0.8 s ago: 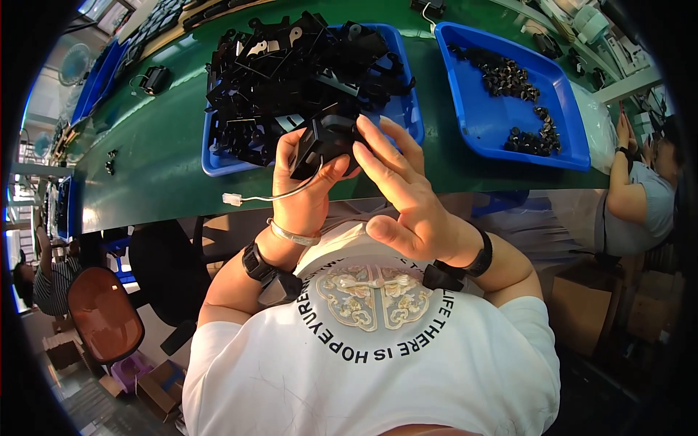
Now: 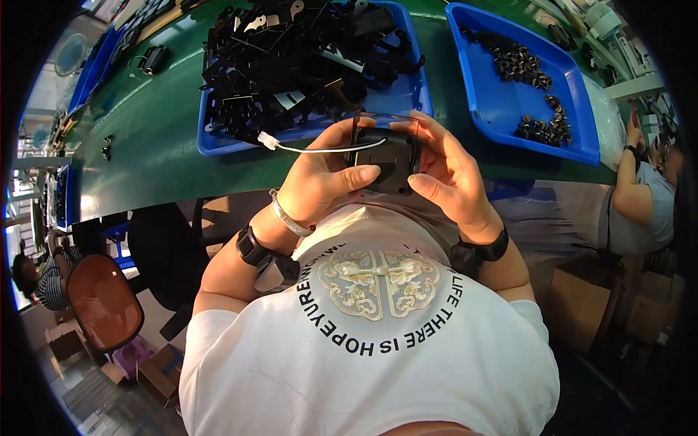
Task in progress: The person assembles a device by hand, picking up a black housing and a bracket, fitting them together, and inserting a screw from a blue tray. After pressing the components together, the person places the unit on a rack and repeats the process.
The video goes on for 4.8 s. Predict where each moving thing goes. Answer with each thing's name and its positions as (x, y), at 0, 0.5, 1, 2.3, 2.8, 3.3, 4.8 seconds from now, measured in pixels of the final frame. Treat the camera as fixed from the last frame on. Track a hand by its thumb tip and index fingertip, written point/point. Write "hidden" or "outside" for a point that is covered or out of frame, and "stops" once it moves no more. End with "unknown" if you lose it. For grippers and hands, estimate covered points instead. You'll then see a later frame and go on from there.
left hand: (374, 170)/(369, 122) (355, 134)/(360, 111) (351, 132)/(374, 119) (352, 135)/(376, 141) (352, 147)/(377, 138) (352, 137)/(374, 125) (342, 133)/(353, 104)
right hand: (416, 174)/(408, 118) (418, 173)/(418, 123) (437, 154)/(412, 120) (431, 161)/(426, 111) (428, 161)/(417, 120) unknown

